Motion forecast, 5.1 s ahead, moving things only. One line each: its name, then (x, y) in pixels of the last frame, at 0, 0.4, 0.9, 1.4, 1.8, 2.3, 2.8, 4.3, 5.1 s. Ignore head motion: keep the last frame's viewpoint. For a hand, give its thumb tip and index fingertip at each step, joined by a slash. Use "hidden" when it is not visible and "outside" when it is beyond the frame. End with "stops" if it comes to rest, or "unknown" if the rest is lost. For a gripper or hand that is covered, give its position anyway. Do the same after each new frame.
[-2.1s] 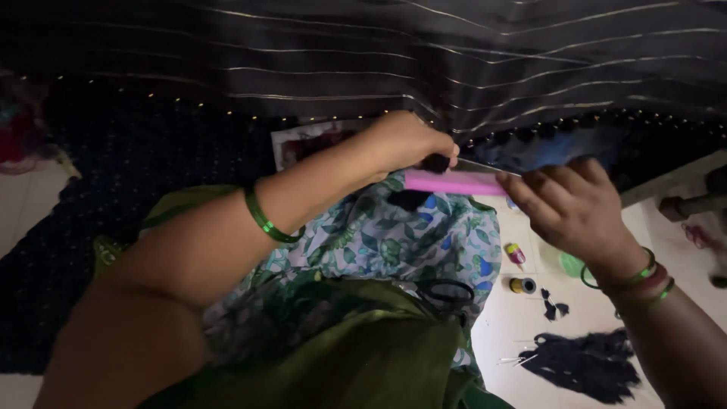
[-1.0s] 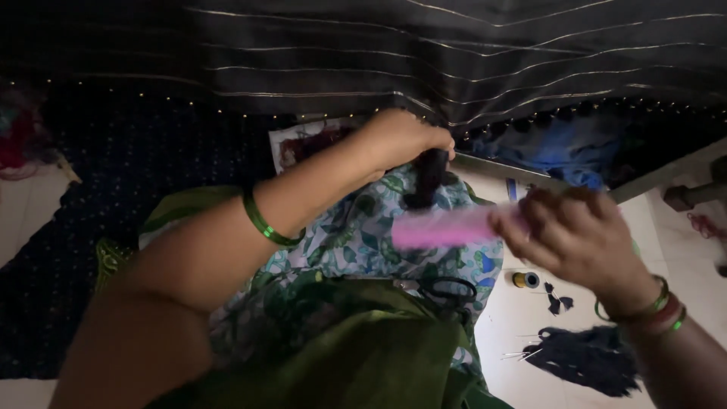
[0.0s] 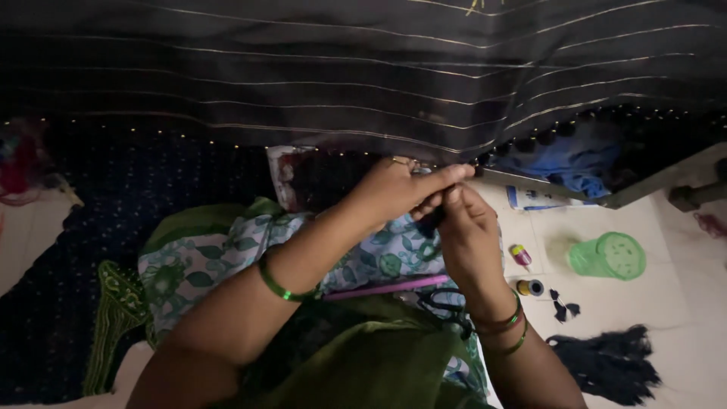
pink comb: (386, 287) (386, 287) (386, 287) (386, 287) (386, 287) (386, 287) (386, 287) (464, 210) (446, 267)
black thread bundle (tassel): (433, 214) (464, 220) (452, 211) (433, 193) (437, 184) (436, 200) (429, 208) (406, 221) (416, 210)
left hand: (454, 168)/(460, 173) (447, 162)/(464, 152) (441, 176)/(441, 171) (432, 180)/(450, 188) (428, 179)/(439, 177) (449, 171)/(453, 171) (441, 193)/(430, 179) (442, 177)/(442, 194) (443, 170)/(444, 185)
right hand: (457, 191)/(432, 201) (498, 213)/(459, 229) (461, 232)/(444, 245) (461, 218)/(458, 202) (460, 167)/(449, 174) (462, 183)/(459, 173) (457, 177)/(438, 188) (529, 218)/(494, 195) (485, 262)/(468, 248)

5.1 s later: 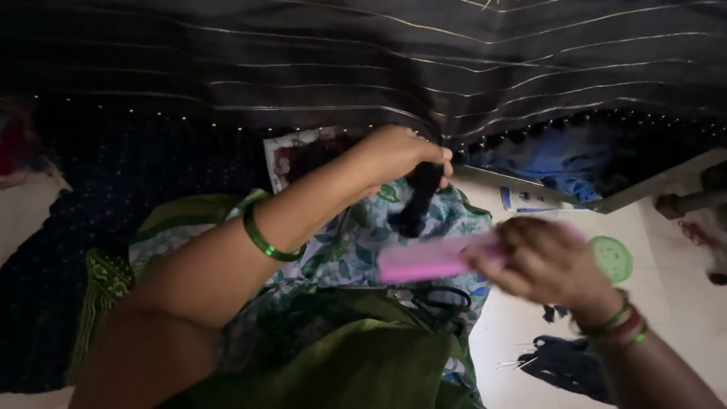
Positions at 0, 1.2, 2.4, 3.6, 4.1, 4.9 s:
pink comb: (445, 258) (388, 272) stops
black thread bundle (tassel): (418, 199) (450, 191) (435, 182) (446, 179) (456, 181) (438, 178)
short gold thread: hidden hidden hidden (505, 68) (462, 202) (477, 179)
left hand: (447, 160)/(448, 175) (456, 169)/(464, 177) (446, 167)/(451, 172) (454, 168)/(460, 171) (455, 159)/(466, 167) (436, 153)/(448, 164)
right hand: (485, 253)/(470, 237) (458, 192)/(444, 200) (516, 14)/(522, 12) (513, 104)/(516, 105) (460, 236)/(458, 233) (509, 212)/(509, 198)

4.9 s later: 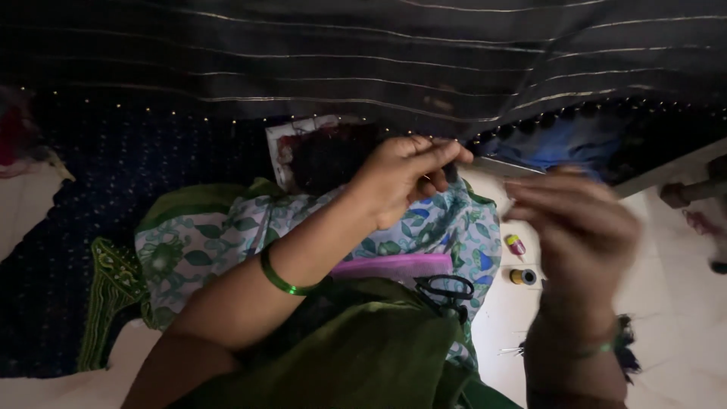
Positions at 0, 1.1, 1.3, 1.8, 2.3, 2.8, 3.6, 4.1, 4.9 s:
black thread bundle (tassel): (450, 173) (452, 180) (442, 184) (415, 206) (424, 160) (421, 191) (417, 158) (407, 186) (415, 165)
short gold thread: (491, 174) (454, 189) (448, 190) (460, 158) (445, 132) (470, 159) (448, 140) (446, 152) (452, 147)
left hand: (448, 147)/(460, 159) (457, 150)/(468, 160) (455, 150)/(465, 154) (456, 176)/(458, 170) (441, 150)/(446, 140) (449, 157)/(456, 153) (446, 152)/(444, 143) (439, 156)/(443, 149) (434, 156)/(434, 148)
right hand: (524, 209)/(524, 195) (447, 214)/(468, 177) (447, 209)/(456, 201) (480, 146)/(473, 138) (458, 118)/(453, 108) (472, 157)/(480, 135) (454, 137)/(446, 124) (454, 159)/(452, 132) (449, 132)/(443, 119)

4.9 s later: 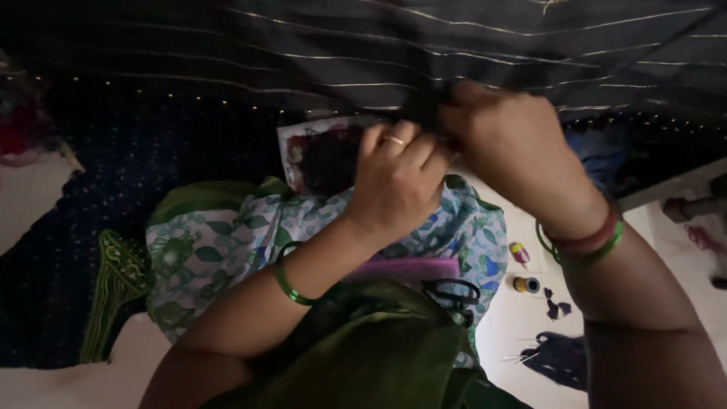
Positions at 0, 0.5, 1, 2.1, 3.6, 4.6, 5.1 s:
black thread bundle (tassel): (415, 172) (420, 158) (430, 176) (418, 166) (422, 164) (447, 170) (443, 168)
left hand: (435, 163)/(434, 156) (450, 159)/(447, 147) (438, 134)/(432, 144) (451, 169)/(451, 160) (452, 164)/(449, 163) (446, 160)/(461, 143) (449, 146)/(438, 152)
right hand: (449, 140)/(445, 127) (467, 154)/(464, 151) (465, 156)/(464, 157) (471, 175)/(465, 165) (468, 168)/(473, 154) (464, 175)/(465, 172) (487, 173)/(462, 157)

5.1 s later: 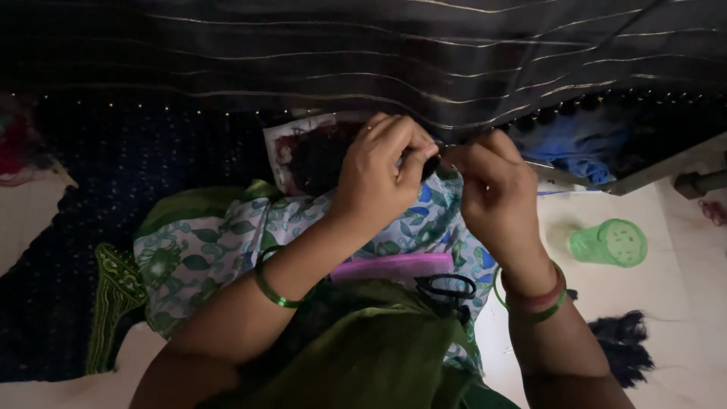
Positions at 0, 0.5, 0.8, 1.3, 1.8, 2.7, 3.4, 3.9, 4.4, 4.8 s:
black-handled scissors: (425, 285) (425, 285) (425, 285) (425, 285) (425, 285) (425, 285) (425, 285) (425, 285) (432, 293) (462, 314)
black thread bundle (tassel): (428, 167) (435, 148) (412, 168) (398, 168) (414, 156) (440, 170) (426, 162) (420, 178) (417, 138) (411, 146)
short gold thread: (443, 149) (448, 158) (447, 161) (448, 158) (449, 155) (452, 161) (447, 161) (438, 150) (429, 139) (427, 134)
left hand: (433, 145)/(422, 151) (435, 154)/(430, 157) (445, 164)/(446, 156) (436, 167)/(437, 162) (440, 157)/(435, 155) (435, 147)/(429, 149) (423, 151)/(424, 143) (432, 164)/(427, 158) (428, 150)/(420, 152) (422, 143)/(414, 145)
right hand: (475, 170)/(448, 155) (460, 166)/(460, 156) (464, 160)/(460, 152) (449, 165)/(441, 154) (460, 157)/(461, 146) (476, 158)/(491, 158) (463, 174)/(466, 173) (444, 238)/(438, 231) (474, 324)/(465, 296) (476, 341)/(467, 325)

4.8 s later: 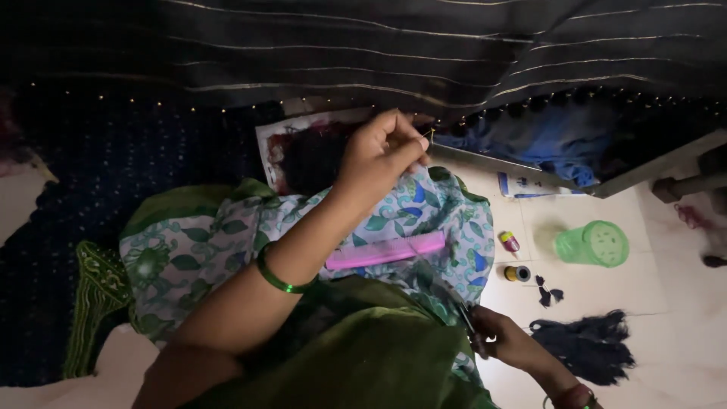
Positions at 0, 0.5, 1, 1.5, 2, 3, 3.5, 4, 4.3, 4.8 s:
black-handled scissors: (463, 315) (499, 243) (484, 232) (489, 228) (478, 216) (557, 202) (508, 168) (491, 158) (489, 158) (485, 200)
black thread bundle (tassel): (413, 148) (406, 167) (406, 170) (405, 166) (409, 165) (418, 154) (411, 168) (412, 167) (411, 169) (387, 177)
left hand: (424, 144)/(417, 146) (408, 140)/(403, 142) (412, 138)/(409, 142) (410, 133)/(406, 137) (415, 140)/(412, 141) (434, 135)/(441, 133) (424, 149)/(426, 148) (422, 149)/(423, 151) (424, 149)/(426, 149) (393, 154)/(398, 152)
right hand: (476, 342)/(467, 327) (506, 310)/(508, 292) (509, 295)/(504, 281) (517, 293)/(510, 282) (496, 280)/(499, 271) (555, 258)/(578, 238) (525, 222)/(548, 179) (505, 215)/(533, 172) (505, 213)/(532, 174) (514, 244)/(516, 222)

